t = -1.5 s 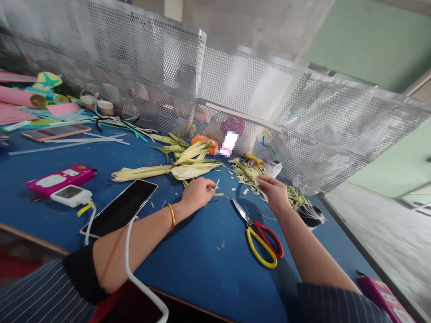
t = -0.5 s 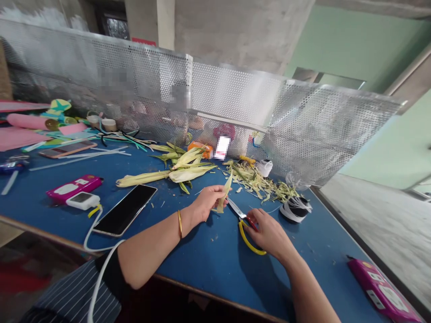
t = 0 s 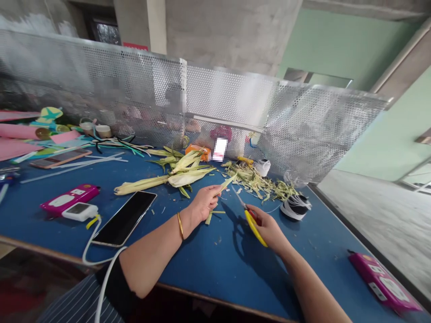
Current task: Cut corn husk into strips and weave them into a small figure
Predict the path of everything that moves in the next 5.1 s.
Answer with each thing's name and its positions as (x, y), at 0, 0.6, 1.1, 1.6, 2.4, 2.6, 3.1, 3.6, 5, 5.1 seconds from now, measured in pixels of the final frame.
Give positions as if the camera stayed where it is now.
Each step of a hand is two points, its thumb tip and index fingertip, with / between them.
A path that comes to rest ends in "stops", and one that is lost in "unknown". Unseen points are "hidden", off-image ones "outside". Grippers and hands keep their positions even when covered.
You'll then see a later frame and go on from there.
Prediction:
scissors with red and yellow handles: (250, 218) (256, 218) (260, 215) (234, 200) (249, 204) stops
pale green corn husk strip: (224, 186) (227, 192) (220, 189) (211, 188) (232, 203) (236, 213) (235, 210) (237, 206) (244, 205) (245, 204)
left hand: (225, 186)/(226, 190) (231, 192)/(228, 197) (225, 186)/(223, 190) (213, 180)/(213, 182) (238, 199)/(236, 203) (242, 208)/(239, 212) (238, 207)/(236, 211) (234, 206)/(232, 211) (242, 215)/(238, 217) (240, 213)/(238, 215)
right hand: (249, 224)/(245, 208) (251, 214)/(246, 210) (248, 212)/(250, 209) (232, 196)/(232, 196) (244, 192)/(240, 197) (236, 199)/(239, 205) (237, 201)/(242, 200) (235, 204)/(240, 206) (251, 192)/(252, 195) (253, 191)/(254, 195)

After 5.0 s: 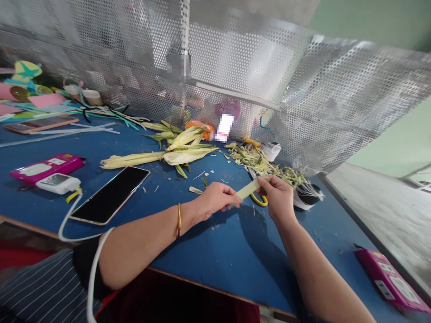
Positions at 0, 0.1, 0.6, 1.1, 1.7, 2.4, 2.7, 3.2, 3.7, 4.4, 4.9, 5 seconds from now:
scissors with red and yellow handles: (257, 194) (257, 194) (257, 194) (257, 194) (257, 194) (261, 187) (263, 179) (253, 195) (253, 195) (248, 183) (259, 186) (258, 188)
pale green corn husk strip: (246, 190) (247, 189) (236, 177) (238, 168) (222, 180) (229, 178) (225, 171) (221, 169) (222, 172) (216, 166) (220, 170) (229, 176)
left hand: (243, 201)/(239, 203) (242, 198)/(238, 201) (224, 174)/(223, 174) (233, 171)/(232, 177) (221, 170)/(224, 171) (233, 178)/(233, 183) (228, 171)/(228, 177) (226, 168)/(224, 172) (227, 171)/(225, 176) (223, 164)/(221, 168) (227, 168)/(227, 172) (234, 174)/(234, 179)
right hand: (257, 177)/(257, 180) (259, 175)/(259, 180) (254, 178)/(256, 185) (254, 177)/(253, 186) (229, 199)/(229, 204) (266, 194)/(267, 184) (256, 187)/(254, 177) (243, 200)/(242, 187) (241, 198)/(239, 189) (245, 187)/(242, 182) (258, 188)/(255, 183) (259, 190)/(257, 183)

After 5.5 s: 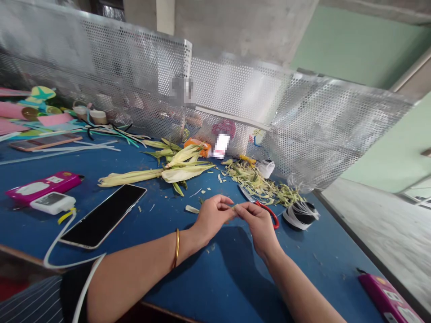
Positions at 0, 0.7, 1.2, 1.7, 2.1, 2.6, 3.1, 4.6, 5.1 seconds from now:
pale green corn husk strip: (233, 207) (257, 197) (230, 189) (236, 192) (242, 195) (240, 202) (237, 192) (241, 198) (245, 206)
left hand: (240, 211)/(234, 206) (233, 200)/(233, 212) (239, 206)/(236, 207) (238, 207)/(236, 206) (239, 207)/(238, 207) (239, 208)/(238, 208) (241, 208)/(235, 208) (242, 214)/(239, 208) (240, 210)/(240, 206)
right hand: (236, 206)/(235, 212) (266, 196)/(264, 199) (236, 215)/(230, 215) (239, 208)/(238, 213) (238, 210)/(241, 204) (236, 210)/(237, 206) (241, 210)/(238, 210) (242, 211)/(244, 205) (241, 208)/(245, 205)

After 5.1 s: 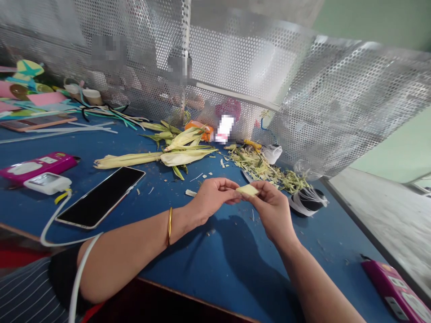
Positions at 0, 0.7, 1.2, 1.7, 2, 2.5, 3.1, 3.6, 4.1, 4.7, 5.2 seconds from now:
pale green corn husk strip: (248, 190) (236, 174) (238, 174) (238, 174) (239, 177) (233, 177) (242, 178) (244, 184) (246, 182) (239, 180) (234, 176)
left hand: (242, 194)/(242, 190) (241, 193)/(236, 193) (241, 194)/(236, 193) (242, 194)/(238, 195) (243, 196)/(240, 196) (243, 197)/(237, 194) (240, 193)/(238, 193) (241, 197)/(240, 195) (239, 196)/(240, 196) (241, 194)/(239, 199) (242, 195)/(237, 199)
right hand: (243, 192)/(248, 189) (245, 195)/(236, 196) (244, 195)/(239, 198) (243, 192)/(246, 195) (243, 192)/(251, 194) (246, 195)/(239, 200) (243, 193)/(242, 197) (242, 194)/(247, 189) (243, 192)/(243, 195) (248, 188)/(246, 189) (245, 193)/(242, 195)

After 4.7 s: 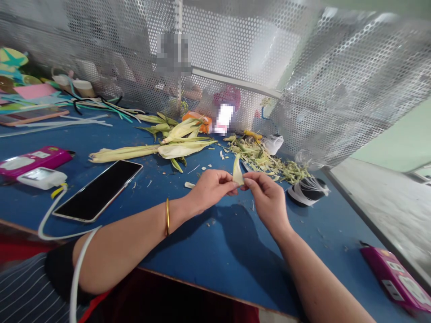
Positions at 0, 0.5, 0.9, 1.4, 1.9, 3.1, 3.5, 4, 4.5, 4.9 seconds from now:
pale green corn husk strip: (238, 171) (233, 167) (241, 168) (246, 170) (253, 172) (241, 165) (243, 167) (241, 167) (244, 170) (239, 168)
right hand: (247, 179)/(245, 180) (244, 183)/(242, 186) (246, 182)/(243, 187) (243, 182)/(242, 186) (243, 183)/(241, 186) (244, 183)/(240, 185) (246, 181)/(242, 185) (242, 183)/(239, 186) (240, 184)/(244, 184) (241, 185)/(242, 186)

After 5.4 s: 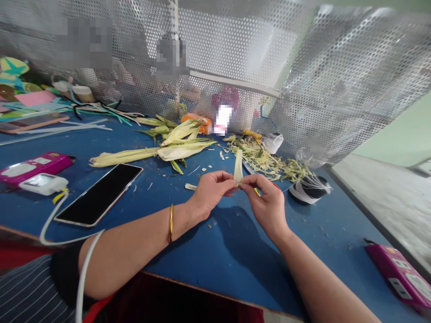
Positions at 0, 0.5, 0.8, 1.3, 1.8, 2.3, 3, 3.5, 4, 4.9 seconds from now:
right hand: (244, 184)/(242, 187) (244, 184)/(247, 184) (244, 183)/(243, 184) (242, 185)/(239, 188) (241, 185)/(241, 188) (241, 184)/(248, 179) (243, 184)/(244, 183) (244, 184)/(239, 188) (243, 184)/(244, 186) (241, 185)/(236, 188)

